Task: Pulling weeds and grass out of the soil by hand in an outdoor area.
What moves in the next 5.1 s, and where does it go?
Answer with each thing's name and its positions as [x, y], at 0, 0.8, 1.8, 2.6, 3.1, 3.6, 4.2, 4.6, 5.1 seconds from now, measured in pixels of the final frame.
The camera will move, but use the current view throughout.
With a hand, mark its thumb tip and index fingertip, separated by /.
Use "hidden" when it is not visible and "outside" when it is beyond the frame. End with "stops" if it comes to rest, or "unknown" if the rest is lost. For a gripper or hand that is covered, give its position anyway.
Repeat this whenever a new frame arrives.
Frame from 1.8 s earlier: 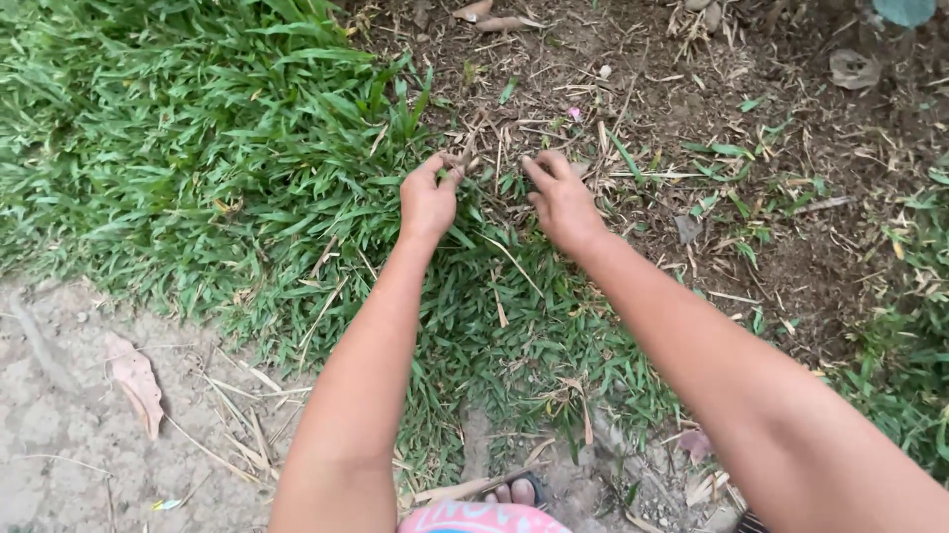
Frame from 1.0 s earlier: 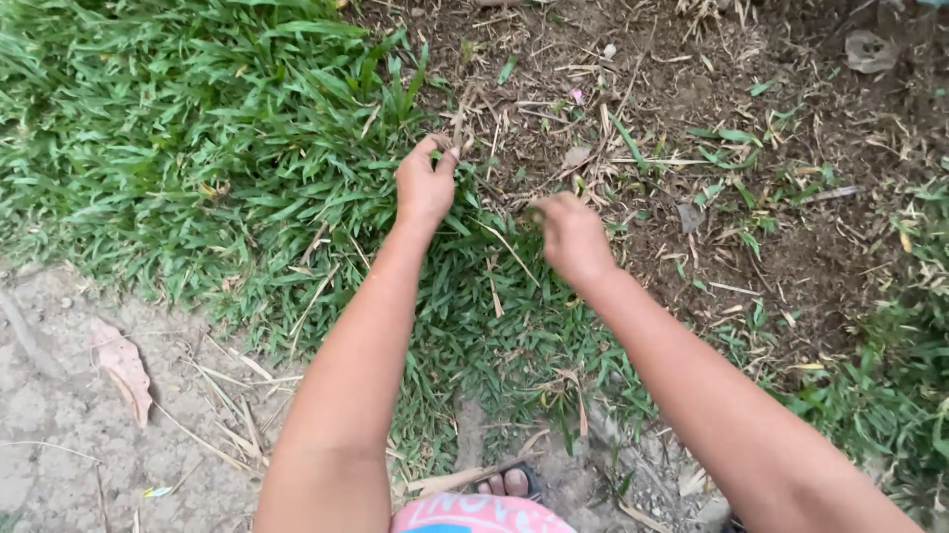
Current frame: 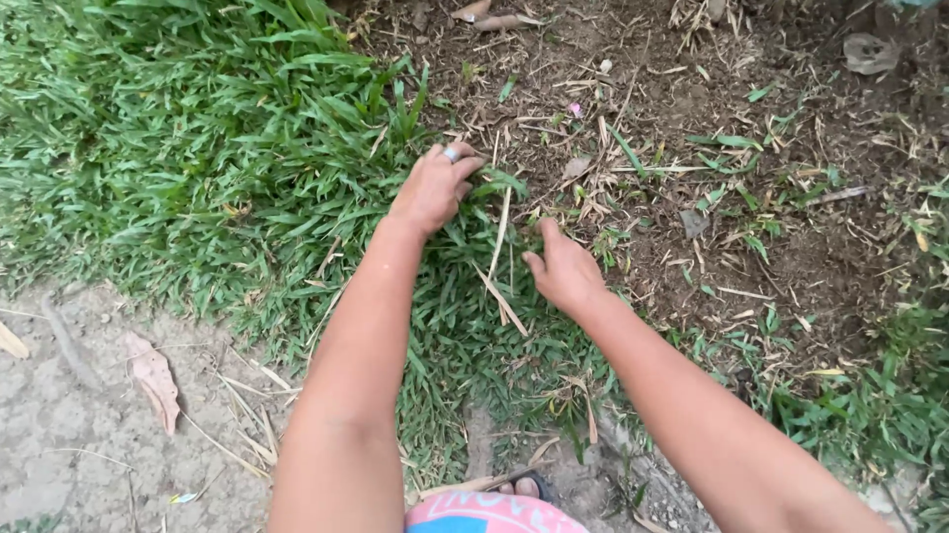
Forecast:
handful of grass and dry stems: [477, 166] [491, 216] [440, 155] [483, 151] [531, 253] [473, 172] [458, 150] [460, 154] [471, 166]
left hand: [464, 189]/[481, 162] [503, 251]/[503, 243] [445, 176]/[436, 172] [477, 164]/[467, 156] [524, 256]/[515, 259] [488, 200]/[482, 198] [468, 178]/[459, 157] [463, 173]/[459, 172] [461, 173]/[466, 158]
right hand: [528, 255]/[541, 230] [535, 247]/[545, 221] [530, 252]/[539, 222] [537, 250]/[547, 215] [537, 224]/[542, 223] [539, 250]/[544, 220] stops

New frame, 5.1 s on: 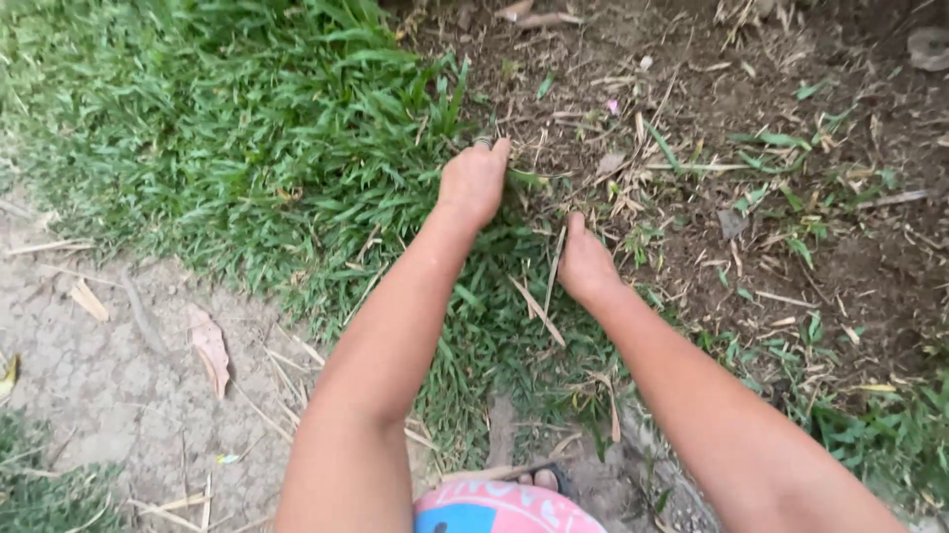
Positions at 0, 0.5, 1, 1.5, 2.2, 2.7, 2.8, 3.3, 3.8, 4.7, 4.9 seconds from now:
handful of grass and dry stems: [501, 160] [448, 136] [482, 222] [435, 103] [498, 161] [420, 143] [426, 149] [422, 176] [412, 199] [388, 162] [391, 158]
left hand: [491, 166]/[497, 152] [452, 158]/[451, 165] [458, 240]/[464, 218] [446, 117]/[431, 87] [473, 166]/[481, 155] [438, 162]/[436, 165] [438, 175]/[435, 175] [427, 200]/[417, 196] [413, 228]/[405, 213] [397, 178]/[386, 175] [397, 175]/[381, 163]
right hand: [572, 247]/[576, 224] [573, 247]/[573, 219] [570, 250]/[575, 224] [574, 247]/[572, 217] [577, 254]/[579, 227] [585, 258]/[585, 227] [583, 258]/[585, 226] [576, 280]/[574, 245] [562, 265]/[578, 227] [440, 188]/[454, 196] [440, 205]/[456, 218]

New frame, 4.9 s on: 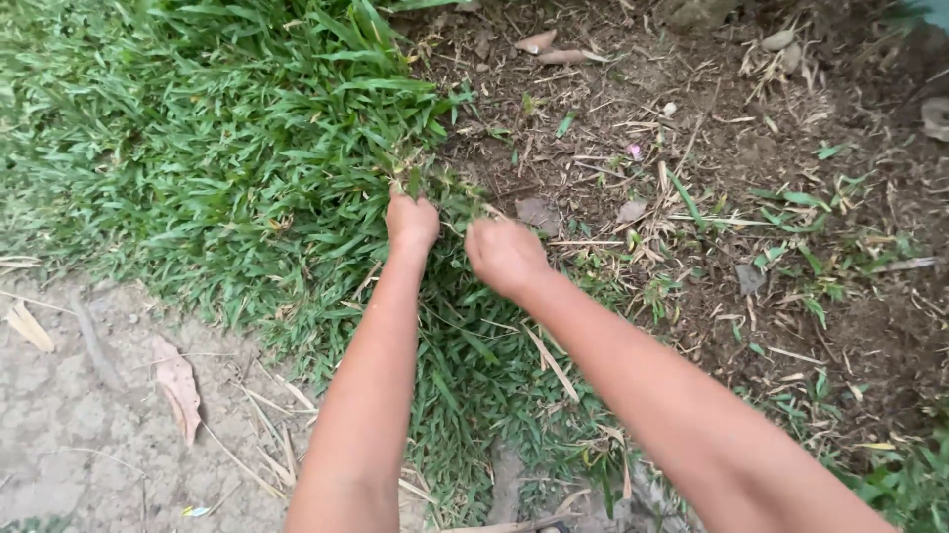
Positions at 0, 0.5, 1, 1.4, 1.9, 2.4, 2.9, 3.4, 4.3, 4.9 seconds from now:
handful of grass and dry stems: [415, 178] [445, 97] [427, 101] [475, 114] [385, 73] [415, 96] [523, 187] [441, 104] [453, 86] [503, 184]
left hand: [420, 195]/[403, 181] [449, 123]/[438, 92] [422, 114]/[422, 114] [454, 130]/[456, 124] [397, 101]/[392, 102] [413, 109]/[405, 106] [502, 202]/[503, 189] [453, 126]/[441, 121] [455, 104]/[445, 94] [484, 195]/[482, 195]
right hand: [468, 230]/[481, 244] [525, 258]/[535, 263] [524, 257]/[533, 261] [523, 257]/[532, 260] [522, 258]/[536, 267] [523, 258]/[537, 265] [540, 257]/[553, 263] [542, 252]/[554, 257] [540, 256]/[554, 259] [548, 253]/[563, 259]

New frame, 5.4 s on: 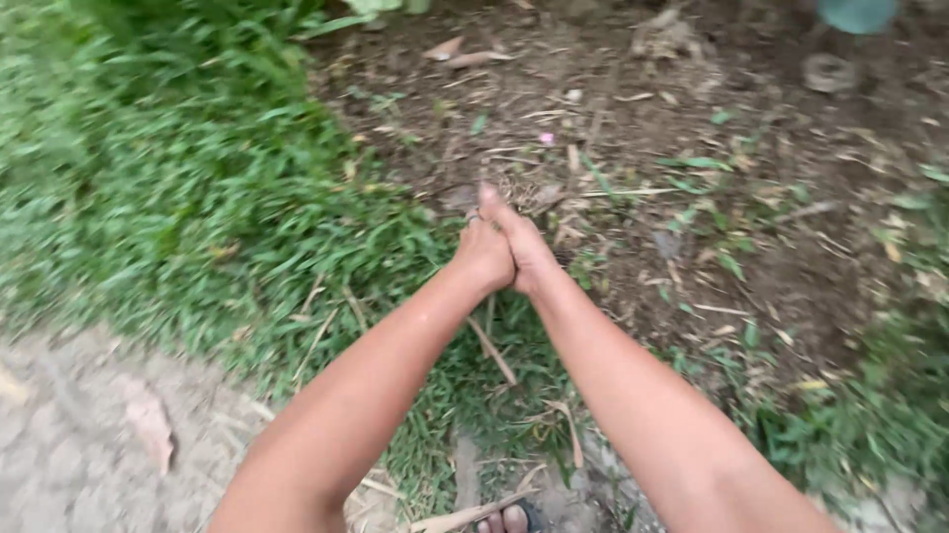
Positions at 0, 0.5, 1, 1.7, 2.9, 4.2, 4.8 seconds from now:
handful of grass and dry stems: [513, 195] [850, 134] hidden hidden hidden hidden hidden
left hand: [507, 248]/[489, 218] [651, 230]/[653, 210] [616, 216]/[613, 178] [765, 192]/[752, 144] [752, 203]/[733, 148] [748, 202]/[739, 149] [752, 207]/[743, 146]
right hand: [491, 195]/[470, 216] [837, 175]/[854, 146] [864, 187]/[856, 127] [873, 176]/[884, 155] outside outside [947, 226]/[915, 198]

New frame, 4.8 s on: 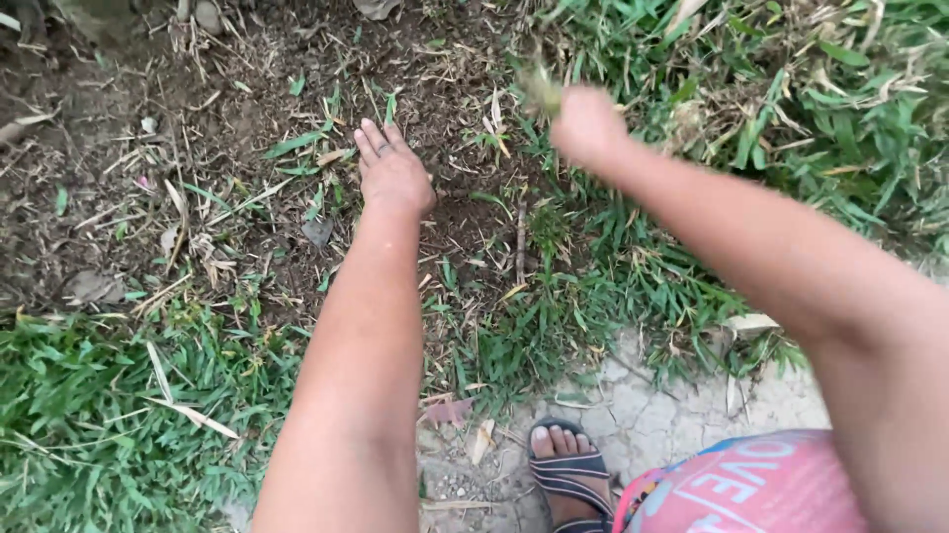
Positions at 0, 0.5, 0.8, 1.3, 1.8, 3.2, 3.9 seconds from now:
small grass tuft with roots: [543, 89] [705, 142] [585, 163] hidden hidden hidden hidden
heap of loose weeds: [749, 111] [834, 81] [789, 76] [806, 90] [779, 66] stops
left hand: [424, 173]/[381, 117] [436, 200]/[383, 128] [483, 170]/[494, 143] [545, 303]/[560, 280] [506, 234]/[510, 188] [534, 221]/[510, 160] [528, 202]/[507, 158]
right hand: [568, 129]/[541, 108] [707, 154]/[714, 157] [605, 151]/[579, 140] [679, 167]/[686, 161] [644, 245]/[648, 235] [581, 163]/[604, 150] [579, 173]/[594, 172]

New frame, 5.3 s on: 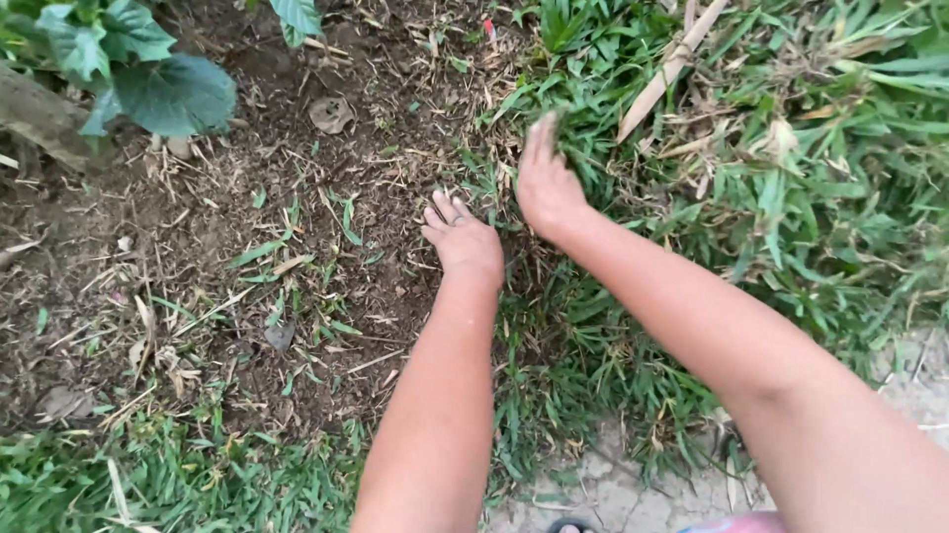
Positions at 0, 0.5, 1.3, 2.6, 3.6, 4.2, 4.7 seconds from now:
tuft of green grass blades: [556, 118] [537, 126] [531, 151] [533, 93] [481, 158] [515, 113] [512, 130]
left hand: [475, 237]/[451, 194] [484, 237]/[466, 219] [484, 246]/[465, 228] [476, 247]/[452, 212] [486, 247]/[471, 231] [482, 241]/[456, 206] [484, 248]/[461, 221]
right hand: [539, 180]/[531, 125] [526, 138]/[553, 143] [530, 152]/[535, 164] [542, 67]/[535, 113] [475, 162]/[498, 178] [498, 154]/[510, 91] [518, 131]/[523, 133]

